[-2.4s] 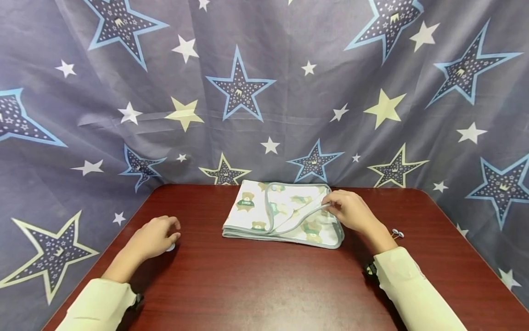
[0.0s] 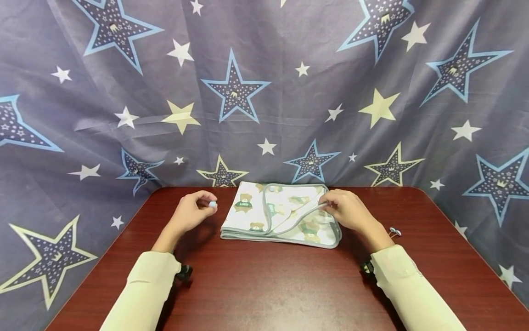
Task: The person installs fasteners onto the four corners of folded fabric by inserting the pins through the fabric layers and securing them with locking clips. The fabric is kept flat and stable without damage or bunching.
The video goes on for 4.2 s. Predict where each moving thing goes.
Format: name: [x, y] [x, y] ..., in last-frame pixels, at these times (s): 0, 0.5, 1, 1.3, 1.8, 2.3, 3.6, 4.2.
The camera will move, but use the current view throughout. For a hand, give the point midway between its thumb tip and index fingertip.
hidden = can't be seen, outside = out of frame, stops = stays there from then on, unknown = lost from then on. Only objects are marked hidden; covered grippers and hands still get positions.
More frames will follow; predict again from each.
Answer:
round light-blue locking clip: [212, 204] [243, 197] [269, 194] [280, 194] [299, 194] [309, 195] [313, 199] hidden
left hand: [210, 204] [239, 198] [263, 193] [275, 192] [293, 191] [303, 193] [306, 195] [308, 203]

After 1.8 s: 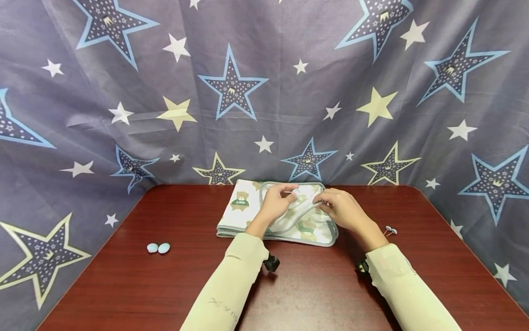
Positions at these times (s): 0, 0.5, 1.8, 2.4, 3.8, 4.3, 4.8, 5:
round light-blue locking clip: [296, 192] [307, 194] [311, 198] hidden hidden hidden hidden hidden
left hand: [290, 190] [300, 191] [303, 194] [305, 202] [255, 196] [260, 194] [289, 216] [297, 229]
right hand: [308, 204] [308, 206] [310, 202] [311, 201] [369, 224] [375, 230] [371, 229] [370, 226]

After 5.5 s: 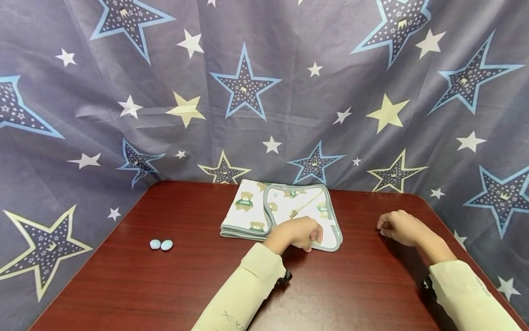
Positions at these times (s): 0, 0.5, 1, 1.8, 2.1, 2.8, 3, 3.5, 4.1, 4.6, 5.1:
small blue-headed pin: hidden hidden hidden [345, 216] [336, 216] [326, 213] [325, 211] hidden hidden hidden hidden
left hand: [306, 245] [308, 238] [310, 230] [305, 208] [304, 205] [303, 205] [303, 205] [303, 205] [303, 204] [298, 203] [255, 210]
right hand: [371, 231] [362, 223] [348, 218] [335, 215] [328, 216] [316, 212] [316, 209] [316, 200] stops

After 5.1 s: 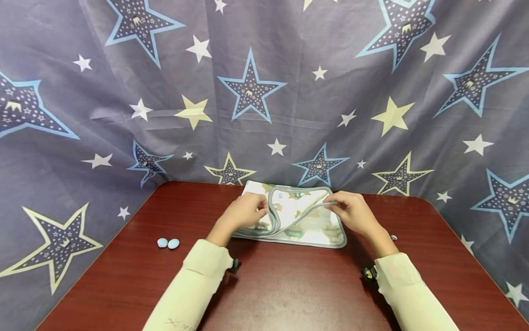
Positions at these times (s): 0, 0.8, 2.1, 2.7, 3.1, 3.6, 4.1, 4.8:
round light-blue locking clip: [174, 244] hidden [186, 236] [215, 216] [238, 206] [270, 203] [297, 202] [314, 198]
left hand: [259, 210] [191, 241] [184, 235] [214, 214] [235, 205] [265, 201] [292, 202] [308, 198]

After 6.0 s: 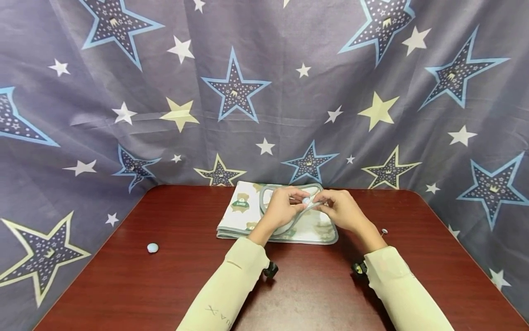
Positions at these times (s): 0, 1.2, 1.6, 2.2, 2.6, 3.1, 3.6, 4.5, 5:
small blue-headed pin: [384, 231] [384, 231] [384, 231] [384, 231] [378, 228] [369, 225] [361, 222] [343, 216] [338, 217]
left hand: [300, 200] [296, 198] [272, 187] [255, 190] [258, 195] [252, 189] [271, 194] [298, 241] [297, 237]
right hand: [306, 205] [314, 204] [331, 208] [360, 221] [372, 228] [371, 230] [357, 224] [339, 219] [332, 218]

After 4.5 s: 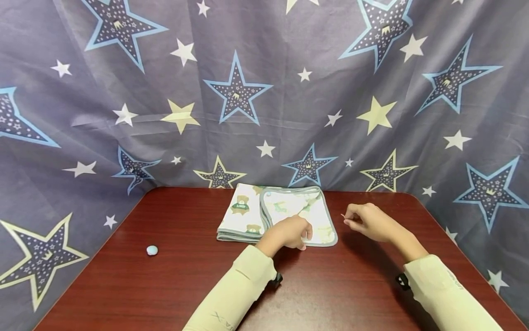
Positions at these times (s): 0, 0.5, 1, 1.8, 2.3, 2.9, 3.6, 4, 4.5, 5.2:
small blue-headed pin: [344, 217] [339, 218] [334, 220] [323, 219] [320, 215] [314, 208] hidden hidden hidden hidden
left hand: [299, 243] [298, 239] [296, 225] [288, 209] [288, 210] [290, 213] [290, 214] [290, 214] [291, 215] [252, 224]
right hand: [339, 221] [332, 220] [328, 221] [315, 222] [310, 214] [306, 206] [306, 203] [308, 205] [313, 205] [312, 207]

